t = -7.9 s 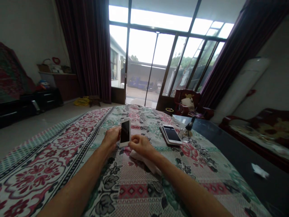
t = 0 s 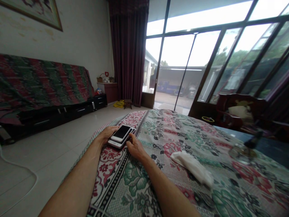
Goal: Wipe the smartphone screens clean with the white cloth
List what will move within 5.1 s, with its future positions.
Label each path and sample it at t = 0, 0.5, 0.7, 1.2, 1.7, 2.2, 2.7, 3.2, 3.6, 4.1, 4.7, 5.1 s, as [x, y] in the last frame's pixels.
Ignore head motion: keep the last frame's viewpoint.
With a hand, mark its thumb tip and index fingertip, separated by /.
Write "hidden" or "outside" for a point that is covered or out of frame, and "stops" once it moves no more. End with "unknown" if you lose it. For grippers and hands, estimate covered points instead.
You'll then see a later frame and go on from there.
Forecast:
white cloth: [193, 167] [193, 167] [193, 167] [187, 164] [189, 158] [186, 161] [190, 155] [187, 170] [185, 155] [185, 157] [181, 153] [178, 152]
right hand: [128, 143]/[126, 136] [131, 143]/[126, 138] [138, 144]/[132, 141] [190, 163]/[193, 168] [192, 157]/[186, 154] [193, 159]/[185, 153] [202, 155]/[197, 145] [202, 153]/[194, 146] [189, 159]/[183, 150] [190, 161]/[181, 151] [186, 166]/[180, 155] [242, 146]/[243, 142]

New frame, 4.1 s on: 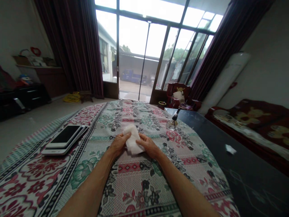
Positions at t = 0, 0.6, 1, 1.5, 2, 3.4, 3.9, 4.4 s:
white cloth: [133, 139] [131, 137] [130, 137] [132, 137] [126, 134] [122, 132] [119, 130] [116, 129]
clear spray bottle with black nozzle: [173, 122] [173, 122] [173, 122] [173, 121] [149, 133] [147, 160] [150, 159] [150, 158]
left hand: [133, 133]/[134, 134] [129, 131]/[131, 129] [126, 132]/[128, 127] [128, 131]/[130, 128] [122, 128]/[125, 125] [115, 126]/[119, 122] unknown
right hand: [136, 142]/[132, 135] [135, 146]/[132, 139] [169, 120]/[170, 117] [172, 116]/[174, 115] [149, 127]/[149, 129] [138, 152]/[134, 150] [139, 150]/[139, 149] [140, 149]/[140, 148]

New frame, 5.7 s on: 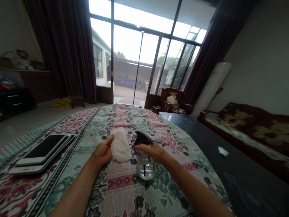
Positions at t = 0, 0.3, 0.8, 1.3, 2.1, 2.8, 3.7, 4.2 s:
small white smartphone: [44, 148] [44, 148] [44, 148] [44, 148] [44, 148] [44, 148] [44, 148] [51, 144]
white cloth: [120, 145] [120, 145] [119, 145] [121, 146] [120, 146] [122, 146] [122, 152] [124, 153]
clear spray bottle with black nozzle: [144, 157] [163, 136] [171, 133] [169, 131] [168, 128] stops
left hand: [116, 137]/[122, 134] [115, 137]/[120, 133] [115, 138]/[118, 133] [116, 138]/[120, 134] [117, 138]/[121, 135] [117, 137]/[123, 135] [89, 133]/[87, 128] [55, 148]/[48, 145]
right hand: [139, 147]/[138, 148] [160, 128]/[161, 130] [166, 137]/[168, 136] [165, 133]/[168, 127] [164, 136]/[173, 128] unknown

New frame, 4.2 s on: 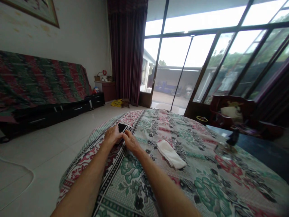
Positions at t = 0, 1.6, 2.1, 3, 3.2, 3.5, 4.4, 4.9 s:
small white smartphone: [121, 129] [170, 148] stops
white cloth: [171, 154] hidden [179, 138] [171, 150] [169, 147] [168, 139] [169, 142] [183, 141]
left hand: [123, 133]/[119, 130] [174, 155]/[170, 143] [171, 160]/[168, 146] [169, 158]/[168, 148] [168, 158]/[166, 147] [168, 157]/[167, 146] [168, 158]/[168, 148] [167, 156]/[167, 147]

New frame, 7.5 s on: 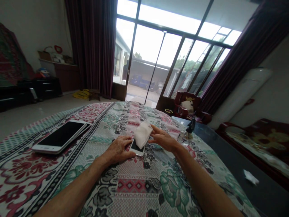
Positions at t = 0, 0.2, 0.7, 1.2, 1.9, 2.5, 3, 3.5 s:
white cloth: [143, 134] [143, 132] [146, 144] [143, 145] [144, 137] [149, 147] [146, 138] [148, 153]
right hand: [151, 137]/[144, 127] [150, 131]/[147, 130] [148, 132]/[151, 141] [138, 148]/[131, 142] [140, 139]/[134, 134] [144, 150]/[137, 142] [140, 139]/[135, 135] [144, 159]/[135, 151]

